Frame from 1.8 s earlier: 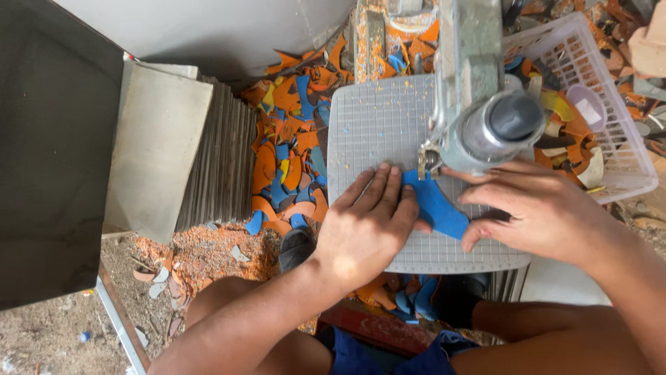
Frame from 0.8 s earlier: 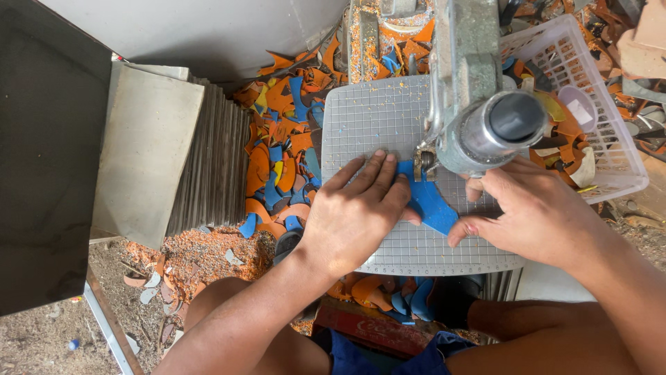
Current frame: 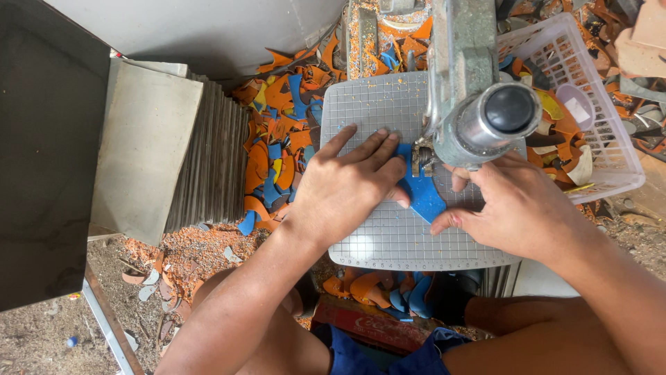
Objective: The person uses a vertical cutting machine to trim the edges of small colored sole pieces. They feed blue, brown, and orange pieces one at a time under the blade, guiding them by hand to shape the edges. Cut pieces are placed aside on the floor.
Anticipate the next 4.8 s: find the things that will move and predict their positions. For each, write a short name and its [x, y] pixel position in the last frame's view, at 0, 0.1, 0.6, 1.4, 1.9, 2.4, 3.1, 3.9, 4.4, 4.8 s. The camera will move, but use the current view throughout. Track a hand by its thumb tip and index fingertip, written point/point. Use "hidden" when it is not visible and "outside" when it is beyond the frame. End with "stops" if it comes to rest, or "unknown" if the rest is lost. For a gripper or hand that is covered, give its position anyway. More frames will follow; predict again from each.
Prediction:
blue sole piece: [421, 190] [420, 188] [419, 182] [415, 172] [412, 165] [407, 157] [406, 149] [409, 141] [412, 128] [390, 107]
left hand: [405, 203]/[392, 167] [404, 202]/[392, 166] [403, 194]/[392, 160] [400, 180]/[395, 145] [399, 173]/[401, 135] [394, 174]/[394, 117] [409, 196]/[392, 157] [401, 188]/[399, 140] [400, 168]/[407, 129] [383, 138]/[374, 109]
right hand: [437, 232]/[455, 172] [435, 231]/[453, 171] [430, 226]/[461, 183] [418, 217]/[454, 179] [413, 215]/[448, 181] [424, 211]/[459, 148] [443, 191]/[441, 165] [434, 188]/[444, 165] [434, 182]/[442, 168] [453, 179]/[463, 161]

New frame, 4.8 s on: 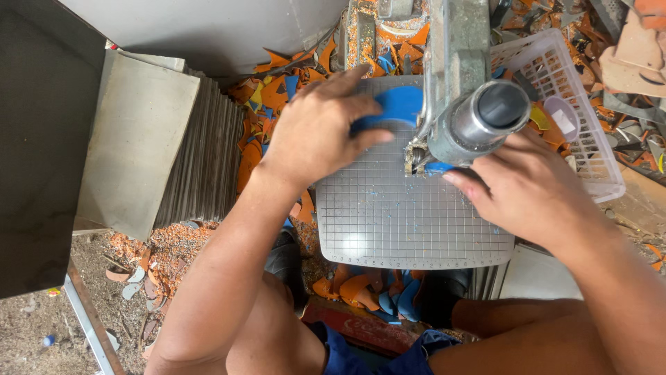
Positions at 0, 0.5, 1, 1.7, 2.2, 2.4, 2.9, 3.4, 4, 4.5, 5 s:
brown sole piece: hidden hidden hidden [396, 214] [415, 199] [420, 207] [420, 204] [420, 205] [426, 205] [422, 202] [418, 198]
left hand: [384, 137]/[377, 108] [257, 216]/[232, 206] [382, 264]/[367, 258] [380, 245]/[396, 220] [408, 238]/[383, 197] [418, 239]/[391, 194] [421, 237]/[390, 196] [424, 238]/[391, 193] [438, 243]/[395, 197] [423, 240]/[391, 184] [410, 237]/[391, 174]
right hand: [450, 179]/[460, 161] [528, 119]/[546, 90] [553, 146]/[570, 129] [475, 242]/[463, 209] [454, 244]/[435, 213] [451, 244]/[444, 230] [469, 222]/[451, 220] [460, 238]/[448, 222] [454, 240]/[470, 206] [446, 237]/[447, 191] [429, 242]/[435, 180]

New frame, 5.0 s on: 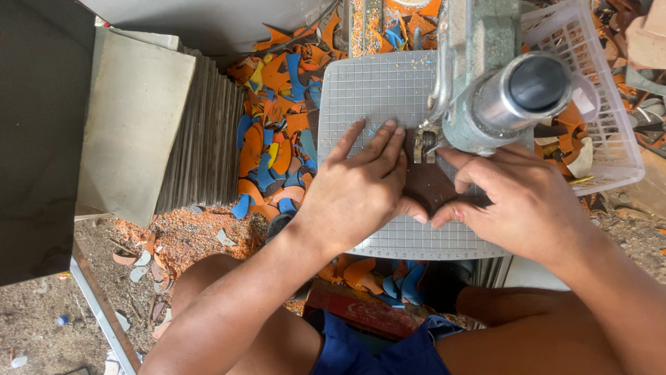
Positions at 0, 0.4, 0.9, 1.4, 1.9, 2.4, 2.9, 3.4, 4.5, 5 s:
brown sole piece: [427, 178] [423, 177] [418, 170] [416, 164] [413, 160] [412, 153] [410, 149] [410, 143] [414, 124] [416, 110]
left hand: [418, 220]/[397, 153] [402, 212]/[398, 148] [394, 203]/[399, 144] [390, 198]/[399, 142] [388, 188]/[401, 141] [388, 181]/[410, 118] [410, 191]/[390, 157] [411, 182]/[393, 152] [409, 163]/[399, 128] [407, 152]/[397, 120]
right hand: [437, 224]/[446, 158] [422, 220]/[444, 164] [417, 210]/[454, 184] [403, 209]/[441, 170] [400, 204]/[445, 175] [395, 201]/[447, 173] [431, 209]/[450, 147] [428, 203]/[448, 148] [416, 192]/[449, 154] [417, 181]/[452, 153]

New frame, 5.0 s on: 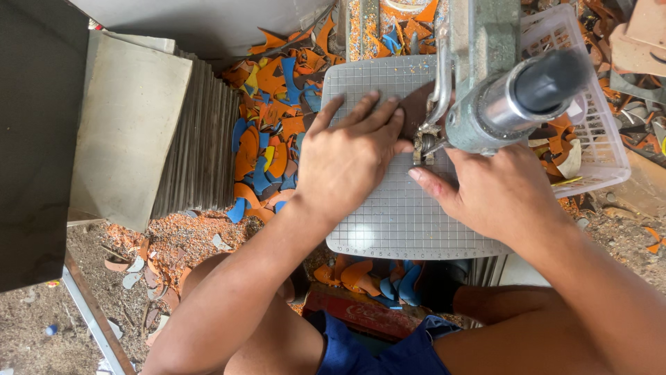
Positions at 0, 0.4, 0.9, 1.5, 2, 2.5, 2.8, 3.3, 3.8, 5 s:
brown sole piece: [415, 109] [351, 108] hidden hidden hidden hidden hidden hidden hidden hidden
orange sole piece: hidden hidden hidden [371, 275] [415, 221] [426, 220] [422, 207] [429, 193] [439, 191] [440, 189]
left hand: [408, 151]/[397, 119] [333, 149]/[326, 123] [339, 264]/[349, 241] [366, 278]/[362, 271] [423, 228]/[412, 195] [425, 243]/[400, 201] [435, 243]/[394, 193] [451, 230]/[398, 177] [463, 229]/[407, 175] [454, 230]/[406, 170]
right hand: [416, 179]/[450, 151] [458, 196]/[464, 152] [524, 124]/[542, 106] [570, 137]/[580, 111] [514, 169]/[530, 128] [463, 261]/[443, 229] [470, 230]/[449, 211] [478, 204]/[453, 192] [475, 223]/[465, 192] [467, 222]/[466, 185]

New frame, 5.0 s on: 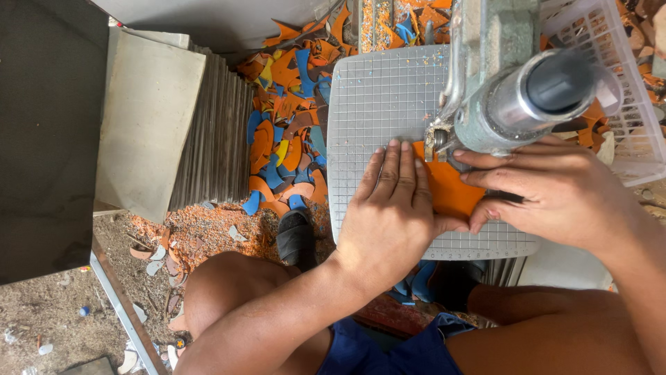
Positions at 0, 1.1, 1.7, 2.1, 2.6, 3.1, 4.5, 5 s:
orange sole piece: [450, 186] [439, 175] [436, 166] [437, 163] [430, 159] [427, 153] [427, 145] [427, 140]
left hand: [464, 230]/[414, 167] [444, 219]/[413, 141] [460, 212]/[409, 192] [453, 207]/[406, 186] [437, 204]/[399, 171] [432, 196]/[403, 155] [433, 185]/[410, 151] [430, 178]/[411, 144]
right hand: [479, 221]/[478, 183] [458, 211]/[478, 177] [464, 221]/[464, 129] [459, 227]/[459, 129] [452, 219]/[462, 132] [451, 213]/[466, 131] [451, 192]/[464, 126] [451, 191]/[469, 124]

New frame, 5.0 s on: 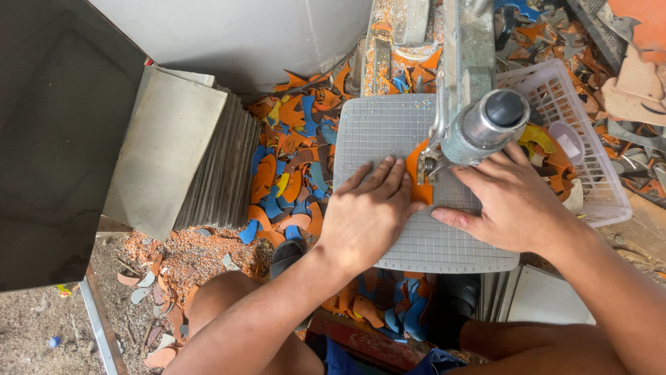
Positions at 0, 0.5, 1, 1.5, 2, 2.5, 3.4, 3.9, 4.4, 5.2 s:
orange sole piece: [418, 175] [418, 171] [416, 167] [416, 161] [416, 155] [416, 152] [388, 128] [281, 188] stops
left hand: [419, 207]/[404, 176] [417, 201]/[405, 171] [415, 194]/[405, 164] [415, 190]/[406, 158] [415, 186]/[406, 153] [413, 183]/[406, 151] [384, 140]/[360, 106] [321, 252]/[302, 236] [379, 269]/[381, 256] [403, 249]/[410, 225]
right hand: [438, 220]/[454, 164] [437, 220]/[454, 162] [438, 219]/[455, 162] [438, 217]/[454, 157] [439, 214]/[456, 159] [438, 213]/[454, 164] [468, 189]/[463, 164] [467, 173]/[486, 143] [483, 166]/[494, 155] [477, 158]/[490, 132]

